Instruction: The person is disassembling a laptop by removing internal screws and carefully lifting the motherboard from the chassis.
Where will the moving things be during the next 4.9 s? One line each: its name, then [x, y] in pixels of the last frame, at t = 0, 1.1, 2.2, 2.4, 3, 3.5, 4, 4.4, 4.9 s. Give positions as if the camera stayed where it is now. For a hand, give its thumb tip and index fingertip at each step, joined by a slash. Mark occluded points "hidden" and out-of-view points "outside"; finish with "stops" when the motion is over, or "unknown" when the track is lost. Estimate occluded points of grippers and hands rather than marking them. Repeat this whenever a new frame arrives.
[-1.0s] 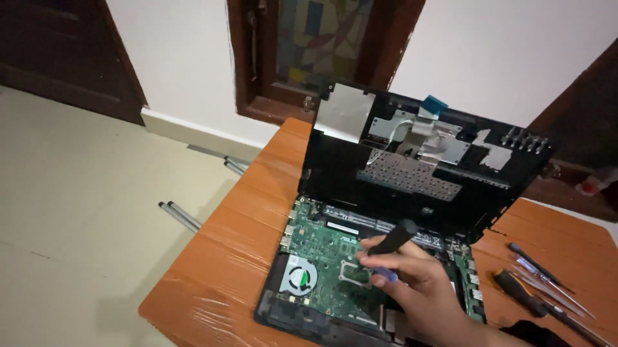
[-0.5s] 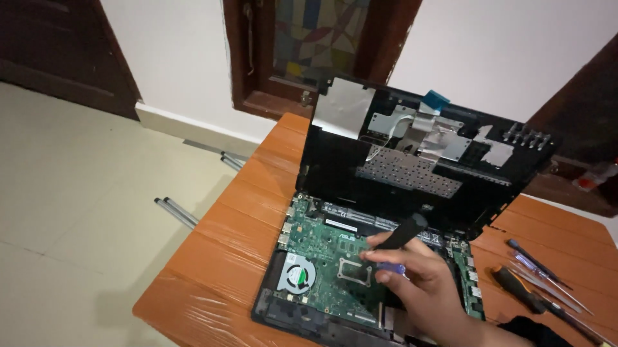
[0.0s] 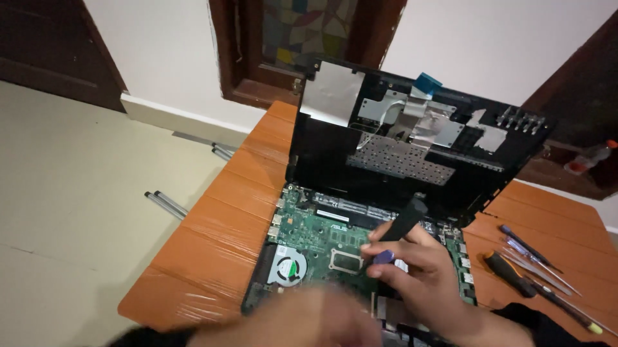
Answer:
small purple-handled screwdriver: [382, 258] [346, 219] [341, 214] [341, 213] stops
thick black-handled screwdriver: [401, 225] [409, 248] [400, 273] stops
left hand: [373, 327]/[373, 307] [350, 226]/[354, 222] [346, 219]/[351, 214] [345, 217]/[352, 212] [343, 213]/[351, 208] [336, 200]/[345, 199] [337, 201]/[346, 199] [337, 205]/[347, 202] [339, 207]/[349, 202]
right hand: [370, 265]/[363, 249] [399, 273]/[422, 221] [429, 275]/[405, 254] [431, 273]/[405, 254] [430, 276]/[408, 255] [431, 274]/[410, 252] [428, 270]/[410, 252] [427, 276]/[410, 255] [427, 278]/[410, 257]

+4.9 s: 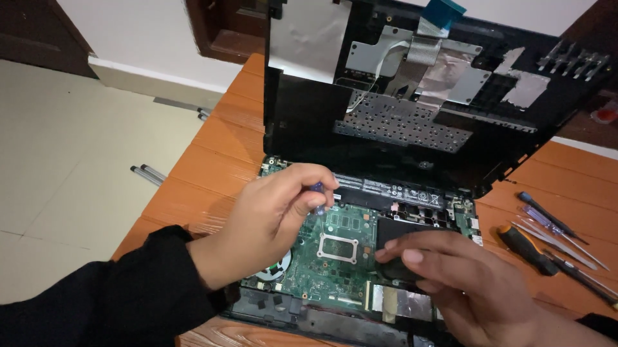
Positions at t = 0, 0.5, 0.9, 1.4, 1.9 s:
small purple-handled screwdriver: [319, 197] [318, 196] [321, 196] [335, 190] [349, 184]
left hand: [318, 194]/[333, 184] [317, 195]/[333, 184] [319, 195]/[335, 184] [336, 208]/[358, 201] [358, 196]/[359, 181]

